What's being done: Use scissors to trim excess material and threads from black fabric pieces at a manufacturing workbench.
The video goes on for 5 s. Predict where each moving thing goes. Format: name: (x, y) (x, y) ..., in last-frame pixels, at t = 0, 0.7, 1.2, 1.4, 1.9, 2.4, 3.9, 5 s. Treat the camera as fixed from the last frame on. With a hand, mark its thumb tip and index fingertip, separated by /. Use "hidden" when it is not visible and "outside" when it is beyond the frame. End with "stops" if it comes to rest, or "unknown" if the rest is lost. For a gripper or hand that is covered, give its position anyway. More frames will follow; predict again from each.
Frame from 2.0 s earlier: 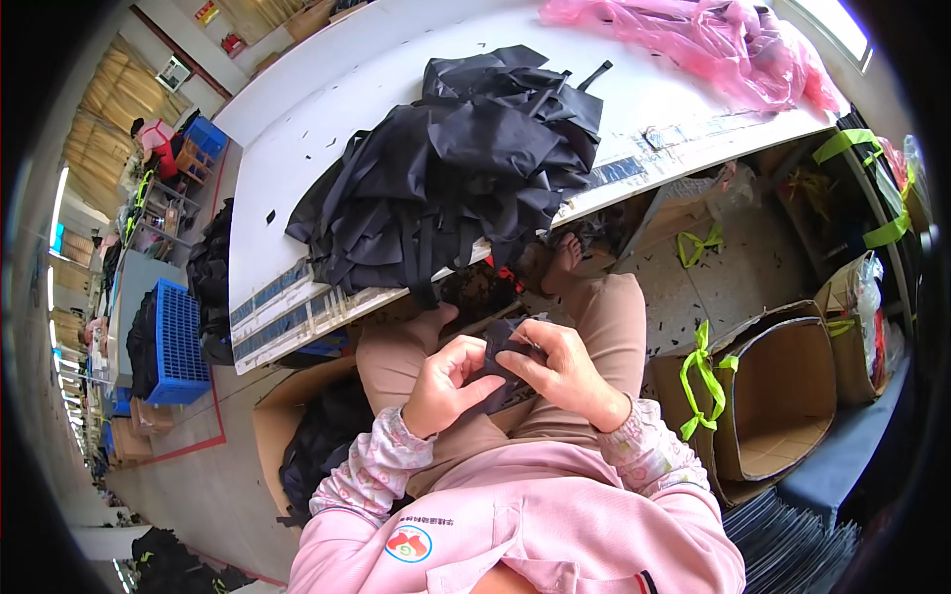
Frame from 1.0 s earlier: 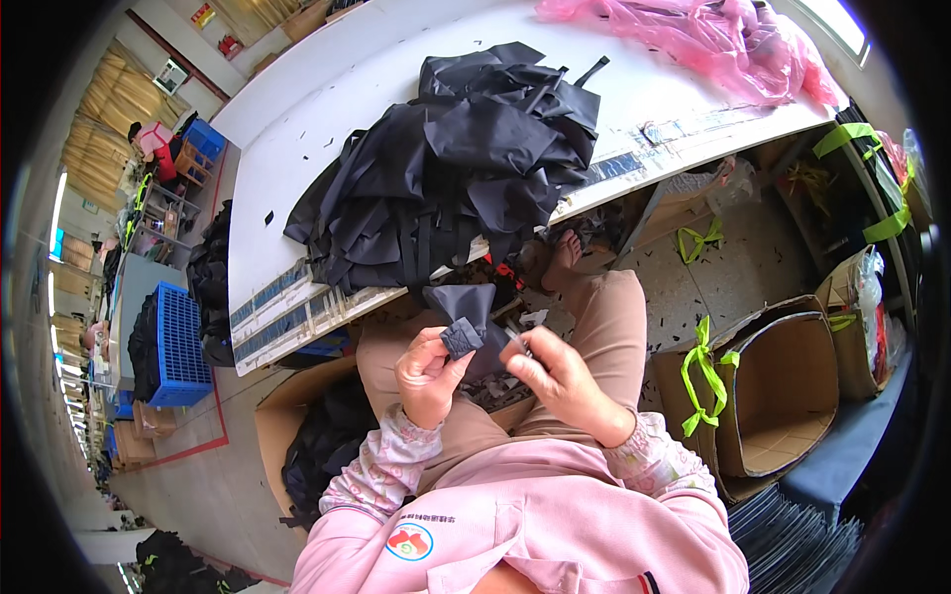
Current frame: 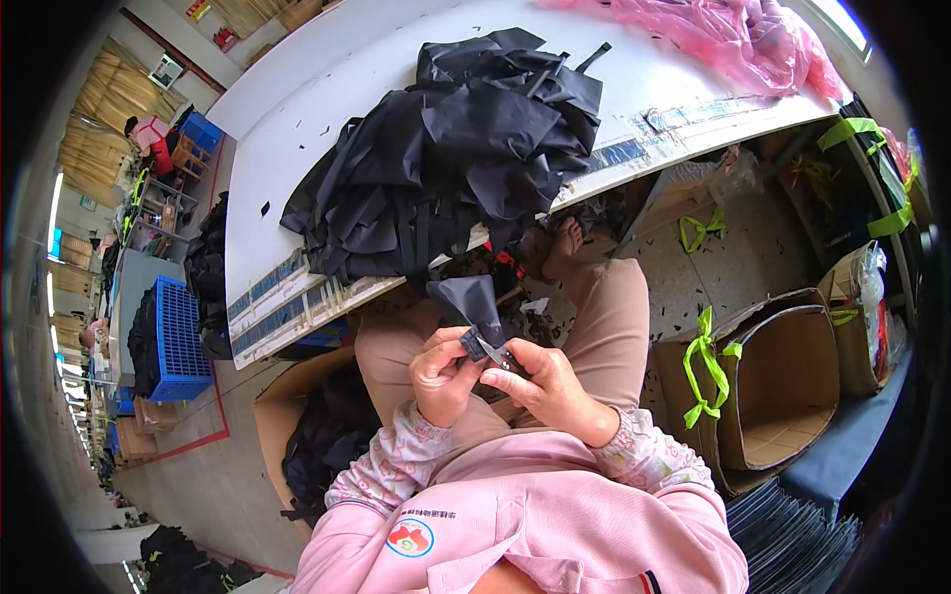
small metal thread snips: (502, 359) (506, 360) (508, 359) (509, 359) (522, 364) (521, 369) (521, 400) (528, 400)
black fabric piece: (473, 313) (477, 319) (479, 321) (479, 321) (500, 346) (502, 355) (504, 422) hidden
left hand: (481, 356)/(481, 346) (485, 364)/(486, 354) (487, 368)/(487, 357) (487, 369)/(488, 359) (485, 378)/(486, 365) (490, 389)/(497, 380) (478, 421)/(482, 423) unknown
right hand: (485, 380)/(504, 372) (487, 381)/(506, 377) (492, 378)/(507, 384) (494, 380)/(505, 381) (510, 392)/(536, 381) (513, 395)/(543, 377) (522, 428)/(536, 402) (531, 429)/(544, 403)

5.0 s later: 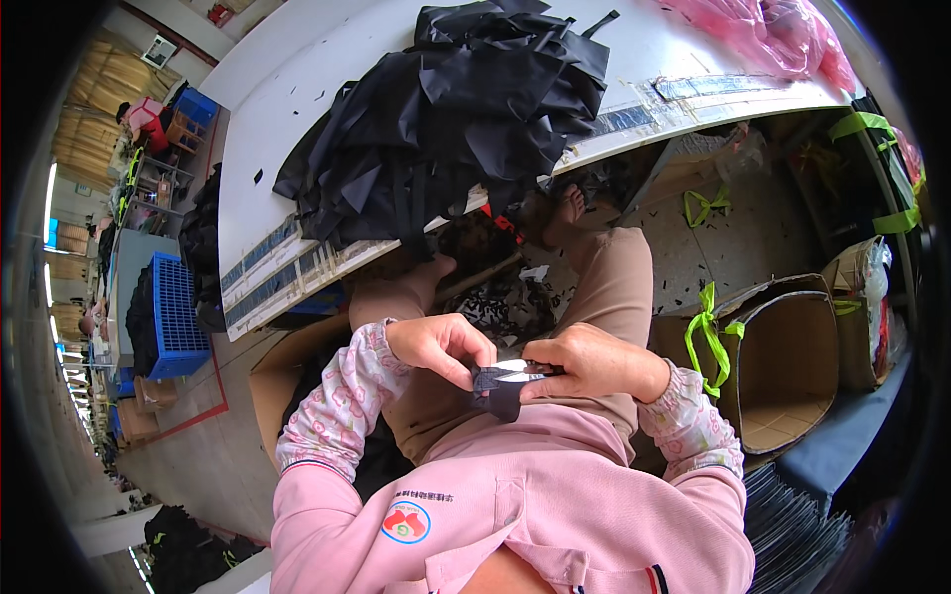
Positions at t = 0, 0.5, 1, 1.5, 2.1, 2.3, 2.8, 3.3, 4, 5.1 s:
small metal thread snips: (526, 370) (520, 373) (518, 373) (521, 373) (513, 334) (518, 336) (516, 338) (520, 335) (533, 295) (507, 299)
black fabric piece: hidden (501, 395) (503, 395) (504, 395) (500, 318) (497, 315) (498, 316) (496, 324) hidden hidden
black fabric piece: hidden hidden hidden hidden (399, 133) (399, 133) (399, 133) (399, 133) (399, 133) (466, 328)
right hand: (528, 401)/(542, 373) (519, 403)/(533, 374) (521, 401)/(533, 377) (524, 398)/(535, 376) (507, 363)/(530, 335) (508, 362)/(532, 337) (507, 361)/(537, 343) (515, 352)/(542, 338) (524, 315)/(542, 299) (495, 332)/(492, 320)

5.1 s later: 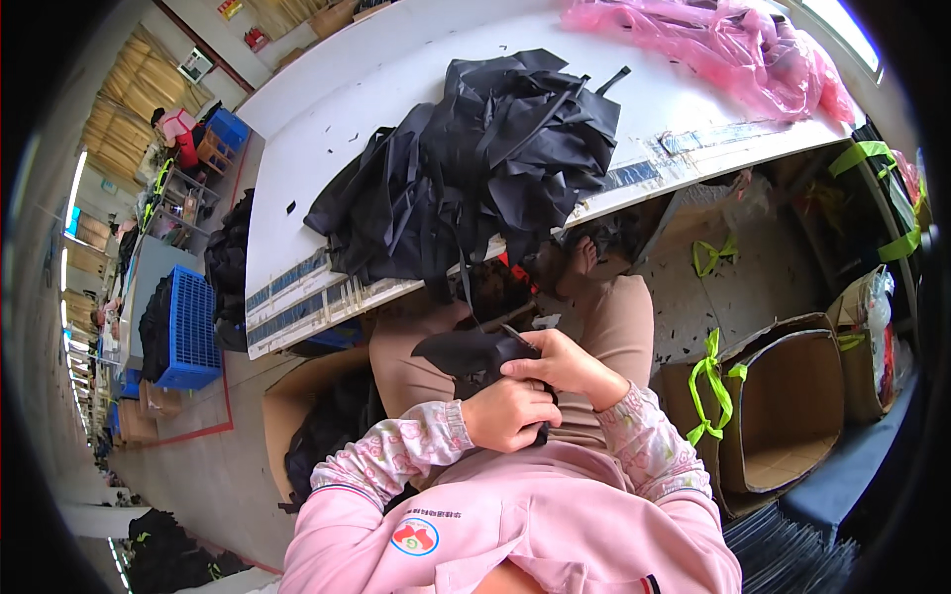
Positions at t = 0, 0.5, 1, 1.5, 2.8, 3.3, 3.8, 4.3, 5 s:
small metal thread snips: (520, 340) (570, 327) (587, 330) (612, 317) (546, 348) (550, 348) (548, 336) (542, 362) (543, 368)
black fabric piece: (483, 361) (513, 339) (494, 326) (525, 331) (512, 335) (509, 358) (508, 384) (511, 364) (514, 368)
left hand: (535, 431)/(556, 426) (470, 348)/(491, 343) (447, 321)/(453, 298) (478, 346)/(471, 312) (495, 352)/(500, 341) (503, 378)/(509, 361) (504, 381)/(507, 372) (499, 376)/(508, 364) (501, 383)/(506, 376)
right hand: (508, 369)/(505, 359) (537, 351)/(534, 348) (559, 345)/(556, 336) (580, 325)/(583, 332) (518, 363)/(531, 352) (518, 356)/(533, 356) (525, 362)/(524, 355) (534, 383)/(558, 381) (533, 395)/(559, 385)

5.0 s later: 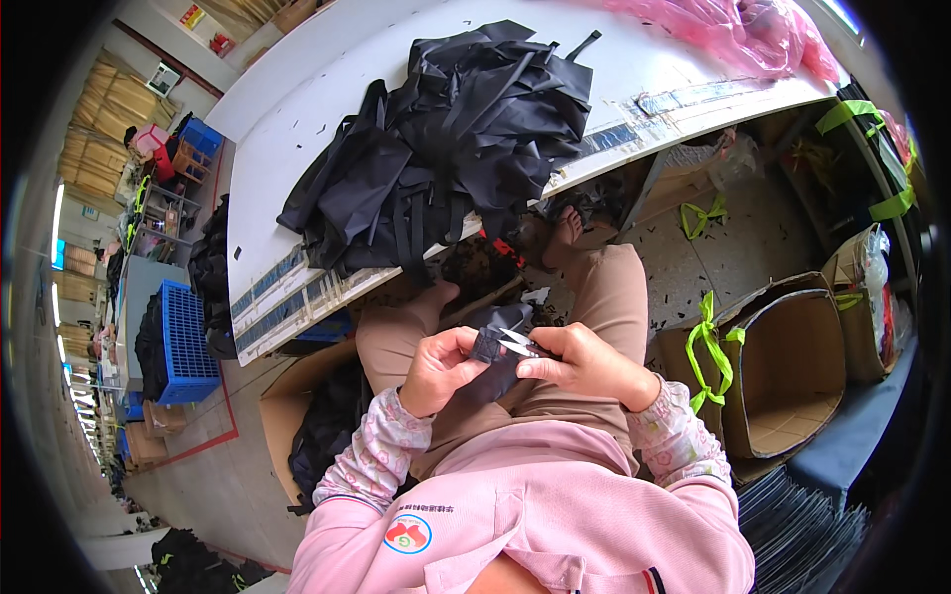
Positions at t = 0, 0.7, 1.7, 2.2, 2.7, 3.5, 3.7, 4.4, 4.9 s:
small metal thread snips: (528, 347) (524, 356) (534, 365) (533, 368) (532, 370) (532, 379) (529, 381) (520, 394) (537, 356)
black fabric piece: (495, 350) (498, 353) (494, 365) (493, 366) (493, 367) (495, 378) (496, 381) (494, 390) (506, 361)
left hand: (486, 366)/(490, 359) (494, 375)/(501, 364) (485, 378)/(494, 371) (482, 386)/(490, 381) (481, 386)/(490, 383) (478, 394)/(489, 389) (482, 396)/(492, 391) (484, 410)/(495, 407) (496, 383)/(506, 375)
right hand: (519, 377)/(547, 363) (516, 382)/(548, 362) (530, 393)/(555, 373) (529, 398)/(556, 376) (530, 401)/(555, 378) (532, 407)/(546, 378) (531, 409)/(545, 380) (522, 418)/(542, 394) (530, 391)/(556, 370)

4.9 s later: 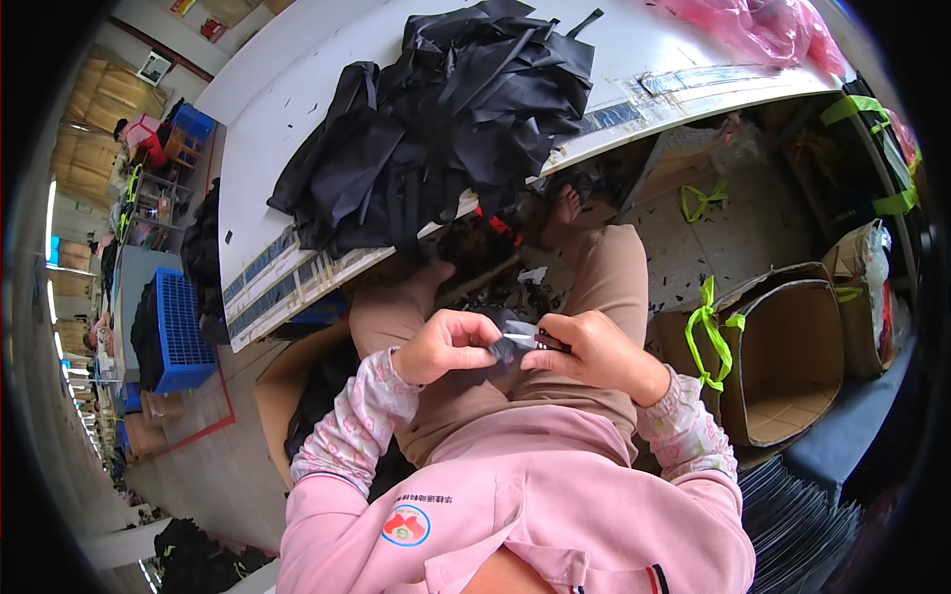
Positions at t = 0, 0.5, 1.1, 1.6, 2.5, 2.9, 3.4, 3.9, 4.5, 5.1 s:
small metal thread snips: (535, 340) (525, 335) (525, 338) (531, 333) (523, 319) (554, 279) (522, 320) (577, 309) (566, 284) (623, 279)
black fabric piece: (502, 345) (499, 312) (496, 313) (486, 319) hidden hidden hidden hidden hidden hidden
black fabric piece: (352, 166) (352, 166) (352, 166) (352, 166) (339, 173) (345, 212) (423, 319) (406, 359) (489, 306) (474, 256)
left hand: (492, 368)/(503, 359) (499, 336)/(505, 324) (500, 340)/(504, 331) (486, 341)/(486, 332) (341, 216)/(326, 217) (427, 264)/(415, 263) (440, 330)/(455, 311) (433, 332)/(419, 314) (481, 332)/(488, 311) (470, 318)/(470, 303)
right hand: (528, 377)/(554, 354) (512, 363)/(538, 338) (513, 360)/(546, 346) (519, 350)/(554, 342) (519, 333)/(536, 313) (534, 288)/(527, 289) (503, 349)/(500, 345) (549, 327)/(548, 314) (539, 298)/(546, 296) (584, 275)/(593, 247)

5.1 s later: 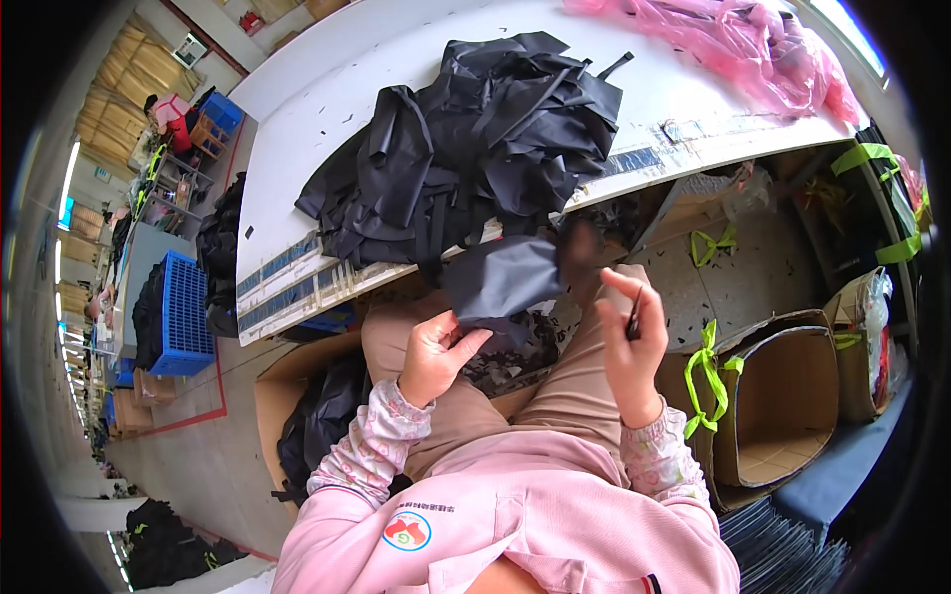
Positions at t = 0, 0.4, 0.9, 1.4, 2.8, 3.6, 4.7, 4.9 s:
small metal thread snips: (635, 316) (532, 327) (549, 336) (523, 349) (536, 318) (513, 347) (517, 355) (523, 353)
black fabric piece: (499, 282) (493, 340) (506, 353) (525, 315) (507, 365) (479, 311) (488, 318) (490, 320)
left hand: (487, 340)/(488, 326) (495, 354)/(476, 309) (484, 354)/(484, 336) (492, 352)/(491, 338) (501, 372)/(504, 359) (485, 343)/(482, 331) (499, 360)/(500, 351) (501, 362)/(502, 352)
right hand: (600, 310)/(610, 284) (509, 352)/(515, 328) (543, 349)/(550, 330) (517, 358)/(519, 330) (518, 350)/(519, 334) (509, 368)/(515, 372) (505, 370)/(527, 371) (510, 368)/(531, 373)

